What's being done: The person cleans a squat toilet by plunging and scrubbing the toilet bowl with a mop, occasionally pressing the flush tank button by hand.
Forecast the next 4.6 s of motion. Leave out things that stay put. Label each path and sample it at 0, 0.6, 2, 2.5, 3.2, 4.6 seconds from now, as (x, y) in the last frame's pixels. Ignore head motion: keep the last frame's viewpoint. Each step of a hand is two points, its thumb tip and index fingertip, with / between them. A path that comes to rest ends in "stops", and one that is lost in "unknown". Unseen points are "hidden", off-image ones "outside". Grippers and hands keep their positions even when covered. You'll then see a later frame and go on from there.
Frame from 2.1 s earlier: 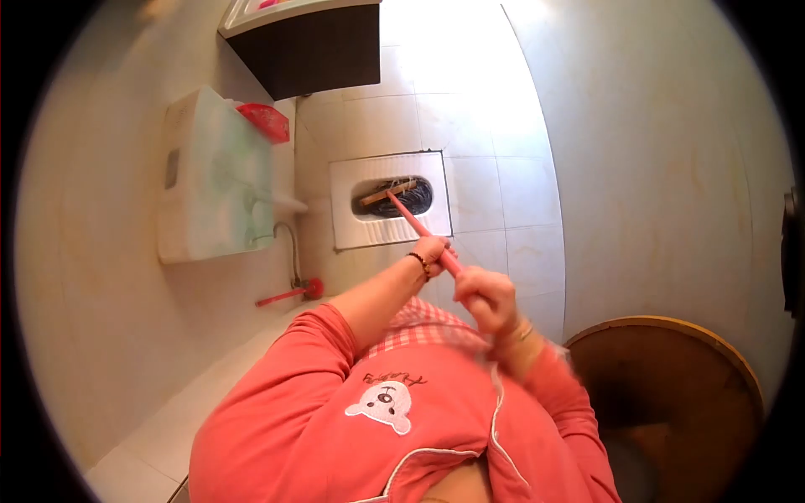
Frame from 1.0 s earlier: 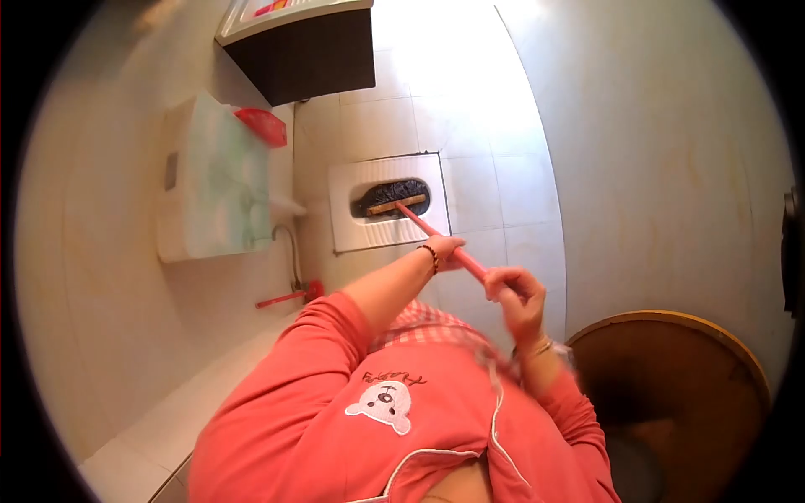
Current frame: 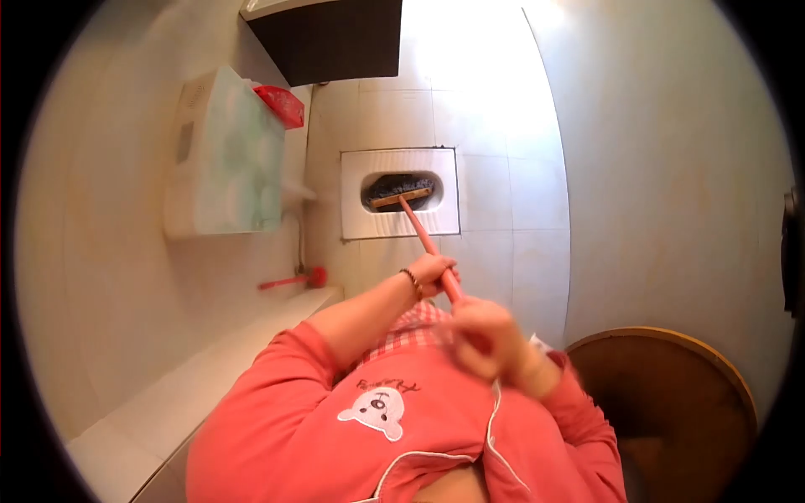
string mop with red handle: (421, 230) (433, 233) (425, 170) (480, 218) (427, 260) (491, 247)
left hand: (454, 260)/(451, 263) (466, 265)/(463, 265) (446, 182)/(446, 185) (506, 265)/(509, 268) (475, 294)/(471, 298) (520, 302)/(518, 302)
right hand: (463, 339)/(440, 335) (486, 335)/(473, 337) (542, 237)/(537, 239) (577, 354)/(572, 357) (585, 393)/(581, 399) (587, 391)/(584, 391)

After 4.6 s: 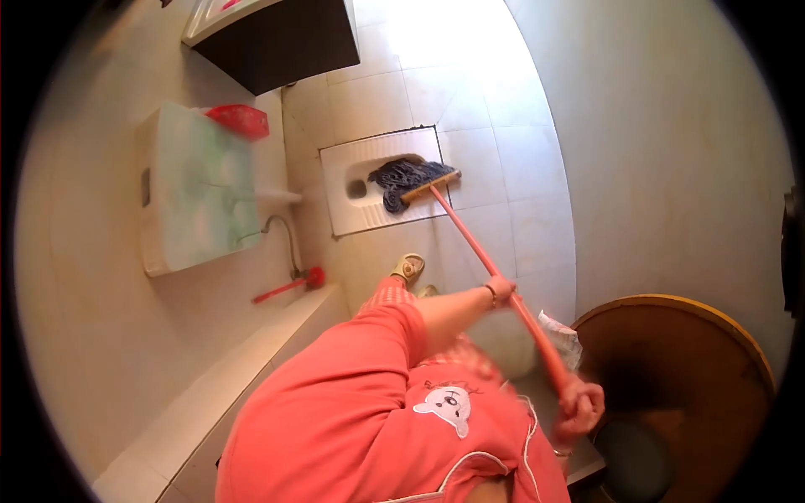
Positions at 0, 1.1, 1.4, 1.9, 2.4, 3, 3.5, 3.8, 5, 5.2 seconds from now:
string mop with red handle: (465, 233) (416, 222) (399, 214) (403, 211) (404, 204) (360, 226) (382, 223) (394, 227) (388, 211) (389, 212)
left hand: (511, 285)/(510, 285) (481, 251)/(478, 257) (447, 239)/(446, 241) (445, 236)/(444, 238) (461, 213)/(457, 218) (426, 219)/(425, 228) (435, 247)/(433, 248) (442, 245)/(440, 247) (428, 224)/(429, 225) (432, 237)/(430, 237)
right hand: (579, 392)/(575, 393) (574, 429)/(563, 440) (478, 345)/(462, 348) (478, 320)/(469, 328) (512, 283)/(500, 290) (456, 392)/(450, 401) (429, 320)/(415, 323) (442, 320)/(428, 326) (455, 303)/(443, 309) (433, 337)/(423, 341)

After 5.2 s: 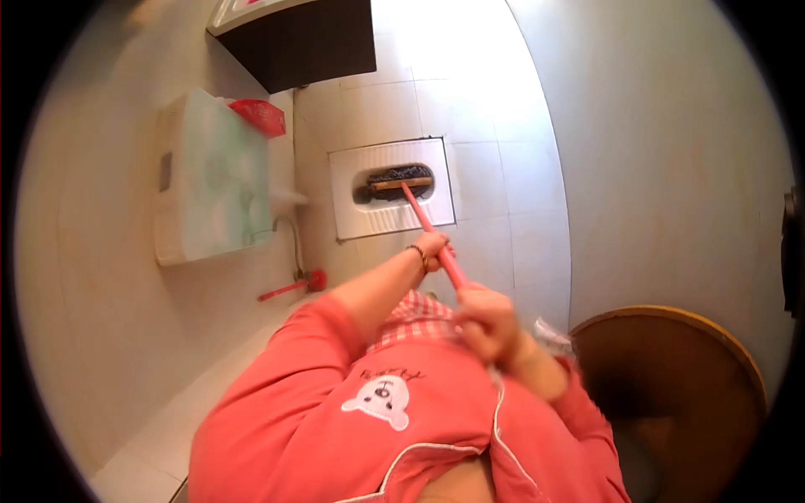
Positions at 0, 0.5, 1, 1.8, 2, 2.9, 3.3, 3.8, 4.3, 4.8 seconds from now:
string mop with red handle: (423, 218) (429, 210) (409, 209) (420, 239) (420, 225) (404, 228) (405, 223) (438, 226) (437, 225) (414, 197)
left hand: (452, 244)/(450, 244) (459, 222)/(456, 228) (454, 206)/(447, 226) (460, 261)/(458, 265) (460, 248)/(458, 252) (441, 238)/(440, 246) (442, 232)/(440, 241) (495, 241)/(490, 235) (476, 248)/(473, 251) (449, 211)/(447, 218)
right hand: (476, 330)/(469, 334) (516, 302)/(509, 298) (594, 458)/(616, 431) (453, 326)/(461, 329) (458, 302)/(464, 306) (430, 307)/(435, 308) (432, 298)/(436, 297) (703, 411)/(728, 357) (522, 347)/(525, 327) (461, 275)/(473, 278)

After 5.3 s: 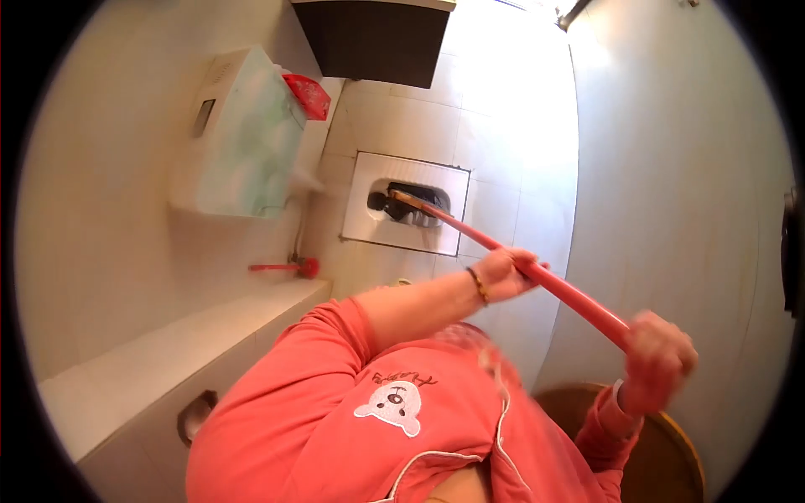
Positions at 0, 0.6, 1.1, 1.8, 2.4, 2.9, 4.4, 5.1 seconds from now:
string mop with red handle: (470, 231) (436, 218) (427, 223) (445, 230) (441, 220) (440, 240) (398, 250) (405, 232)
left hand: (534, 253)/(535, 258) (464, 232)/(465, 236) (470, 228)/(477, 239) (221, 150)/(203, 133) (212, 147)/(199, 134) (221, 146)/(203, 136) (326, 198)/(320, 180) (433, 221)/(439, 227)
right hand: (661, 350)/(649, 373) (484, 307)/(501, 308) (498, 270)/(509, 275) (490, 235)/(497, 243) unknown

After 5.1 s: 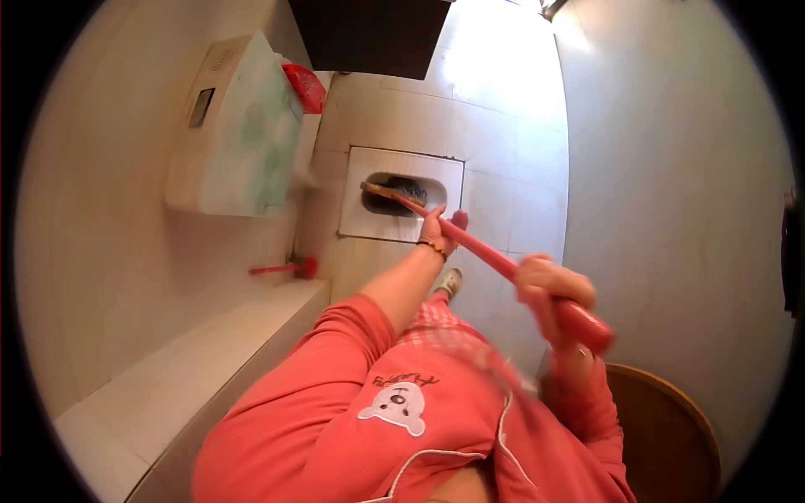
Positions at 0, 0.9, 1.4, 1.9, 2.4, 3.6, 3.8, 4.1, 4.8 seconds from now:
string mop with red handle: (428, 215) (449, 245) (458, 258) (481, 274) (449, 246) (463, 241) (452, 241) (454, 246) (473, 248)
left hand: (447, 206)/(452, 213) (479, 301)/(477, 304) (473, 289)/(469, 295) (516, 298)/(512, 309) (457, 276)/(455, 279) (478, 269)/(476, 275) (471, 273)/(468, 276) (474, 289)/(470, 290) (494, 267)/(487, 272)
right hand: (535, 279)/(540, 301) (541, 393)/(518, 392) (514, 375)/(510, 379) (577, 437)/(589, 409) (484, 350)/(486, 325) (544, 389)/(547, 373) (501, 344)/(509, 334) (501, 354)/(505, 344) (591, 401)/(592, 380)

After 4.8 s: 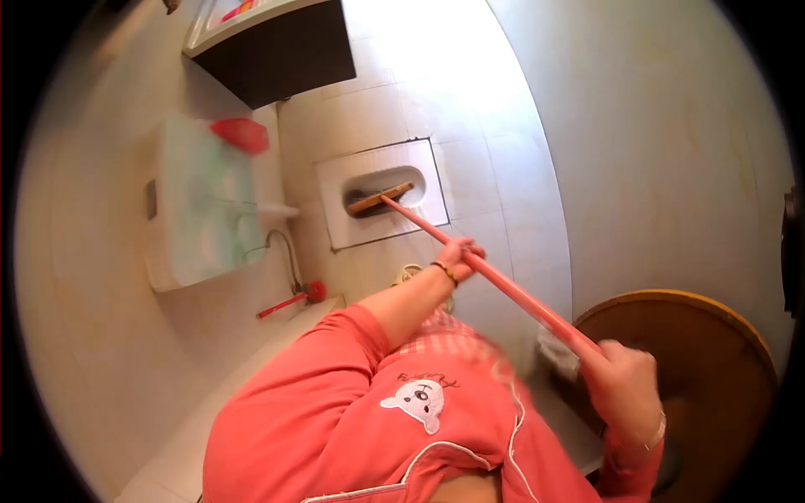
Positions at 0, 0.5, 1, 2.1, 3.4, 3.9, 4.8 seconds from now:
string mop with red handle: (431, 230) (424, 230) (424, 229) (388, 174) (434, 260) (494, 277) (503, 238)
left hand: (472, 236)/(466, 243) (469, 244)/(469, 249) (469, 256)/(468, 260) (420, 184)/(419, 183) (466, 305)/(465, 306) (538, 322)/(536, 324) (524, 261)/(522, 261)
right hand: (591, 363)/(586, 341) (534, 349)/(524, 331) (508, 334)/(502, 320) (506, 233)/(494, 221) (551, 429)/(555, 415) (607, 439)/(613, 421) (623, 353)/(626, 334)

